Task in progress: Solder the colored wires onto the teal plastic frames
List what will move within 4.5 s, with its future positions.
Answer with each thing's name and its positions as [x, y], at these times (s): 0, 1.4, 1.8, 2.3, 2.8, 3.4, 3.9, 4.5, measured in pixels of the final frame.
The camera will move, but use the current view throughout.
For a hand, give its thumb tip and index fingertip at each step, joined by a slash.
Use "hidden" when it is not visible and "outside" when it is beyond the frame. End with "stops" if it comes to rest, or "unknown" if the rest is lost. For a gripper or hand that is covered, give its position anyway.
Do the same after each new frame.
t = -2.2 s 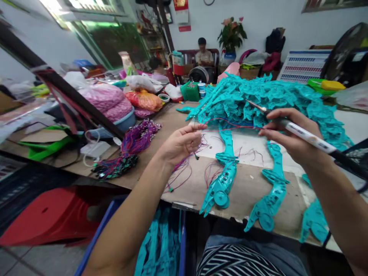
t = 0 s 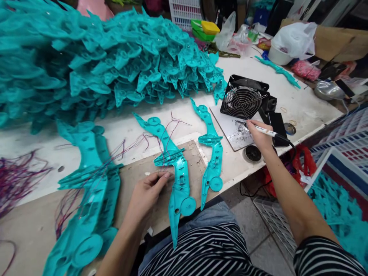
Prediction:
white-handled soldering iron: [260, 130] [223, 206] [219, 215] [216, 221] [220, 215] [216, 221] [219, 221] [185, 191]
red and blue wire lead: [167, 143] [163, 154] [165, 154] [166, 154] [165, 154] [165, 154] [166, 154] [161, 156]
left hand: [176, 173]/[173, 176] [174, 181]/[174, 183] [176, 187]/[176, 189] stops
right hand: [248, 122]/[245, 122] [206, 195]/[193, 193] [202, 204]/[192, 203] [200, 208]/[190, 208] [202, 205]/[192, 199] [200, 209]/[188, 209] [203, 207]/[191, 205] [171, 186]/[159, 181]

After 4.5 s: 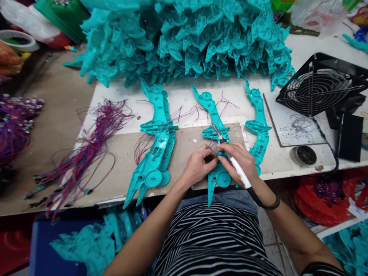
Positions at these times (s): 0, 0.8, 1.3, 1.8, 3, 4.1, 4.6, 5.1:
white-handled soldering iron: [234, 163] [266, 175] [268, 187] [274, 186] [267, 150] [241, 147] [238, 148] [235, 148]
teal plastic frame: [220, 140] [220, 140] [220, 140] [220, 140] [220, 139] [144, 141] stops
teal plastic frame: [261, 133] [261, 133] [261, 133] [261, 133] [260, 129] [226, 130] [223, 130] [221, 130]
red and blue wire lead: [215, 126] [220, 124] [221, 124] [221, 124] [222, 120] hidden hidden hidden
left hand: [216, 158]/[217, 160] [221, 151]/[220, 153] [219, 152]/[220, 153] [220, 153]/[220, 154] [220, 164]/[217, 143] [89, 173]/[88, 175] [35, 167]/[46, 176] [64, 185]/[54, 193]
right hand: [221, 154]/[215, 146] [245, 159]/[241, 152] [247, 170]/[240, 169] [253, 169]/[248, 167] [255, 142]/[260, 129] [225, 143]/[236, 125] unknown

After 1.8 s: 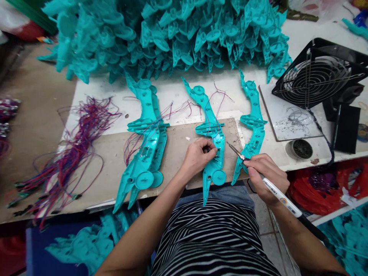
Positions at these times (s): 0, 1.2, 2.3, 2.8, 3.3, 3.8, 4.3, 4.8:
white-handled soldering iron: [269, 185] [263, 146] [236, 144] [233, 145] [229, 145] [227, 146] stops
teal plastic frame: [215, 136] [214, 136] [131, 142] stops
teal plastic frame: [256, 127] [255, 124] [220, 127] [217, 127] [215, 127] stops
left hand: [214, 150]/[214, 152] [214, 162]/[210, 141] [75, 178]/[74, 180] [4, 176]/[21, 185] [47, 192]/[36, 201] [33, 204]/[35, 202] outside [63, 187]/[59, 185]
right hand: [248, 167]/[242, 165] [251, 138]/[255, 124] [219, 140]/[230, 120] unknown

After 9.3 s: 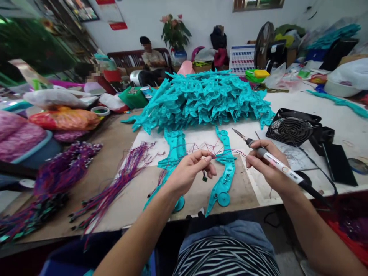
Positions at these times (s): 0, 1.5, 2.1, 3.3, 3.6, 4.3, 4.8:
white-handled soldering iron: [271, 159] [273, 201] [269, 204] [270, 203] [269, 192] [270, 206] [269, 207]
left hand: [215, 157]/[214, 159] [232, 174]/[231, 177] stops
right hand: [249, 156]/[253, 147] [257, 189]/[251, 184] [252, 191]/[247, 186] [255, 191]/[252, 181] [254, 184]/[253, 173] [252, 191]/[247, 187] [252, 193]/[246, 187]

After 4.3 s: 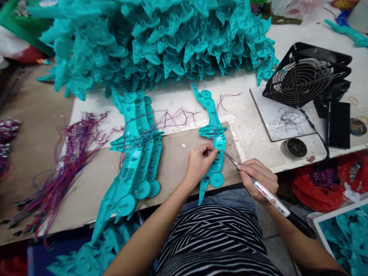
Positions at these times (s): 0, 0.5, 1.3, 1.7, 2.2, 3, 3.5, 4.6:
white-handled soldering iron: [263, 190] [261, 193] [241, 144] [235, 157] [256, 186] [258, 200] [255, 202] [273, 180]
left hand: [217, 150]/[216, 154] [217, 150]/[216, 154] [217, 150]/[216, 154] [211, 153]/[211, 141] [211, 159]/[212, 162] [210, 160]/[211, 162] [210, 159]/[211, 162] [212, 158]/[209, 152]
right hand: [242, 172]/[236, 169] [241, 174]/[234, 170] [223, 138]/[224, 121] [220, 146]/[217, 134] [235, 171]/[229, 162] [237, 182]/[230, 181] [236, 184]/[227, 182] [258, 166]/[251, 157]

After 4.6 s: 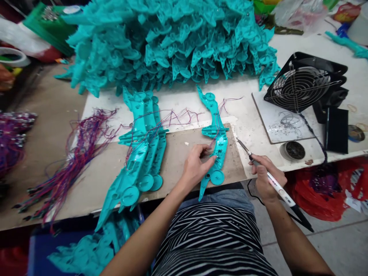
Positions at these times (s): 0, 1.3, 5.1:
white-handled soldering iron: [270, 178] [183, 162] [248, 102]
teal plastic frame: [219, 138] [149, 141] hidden
left hand: [213, 156]/[210, 150] [132, 150]/[114, 139] [35, 225]/outside
right hand: [257, 164]/[250, 156] [165, 158]/[177, 142] [226, 79]/[229, 74]

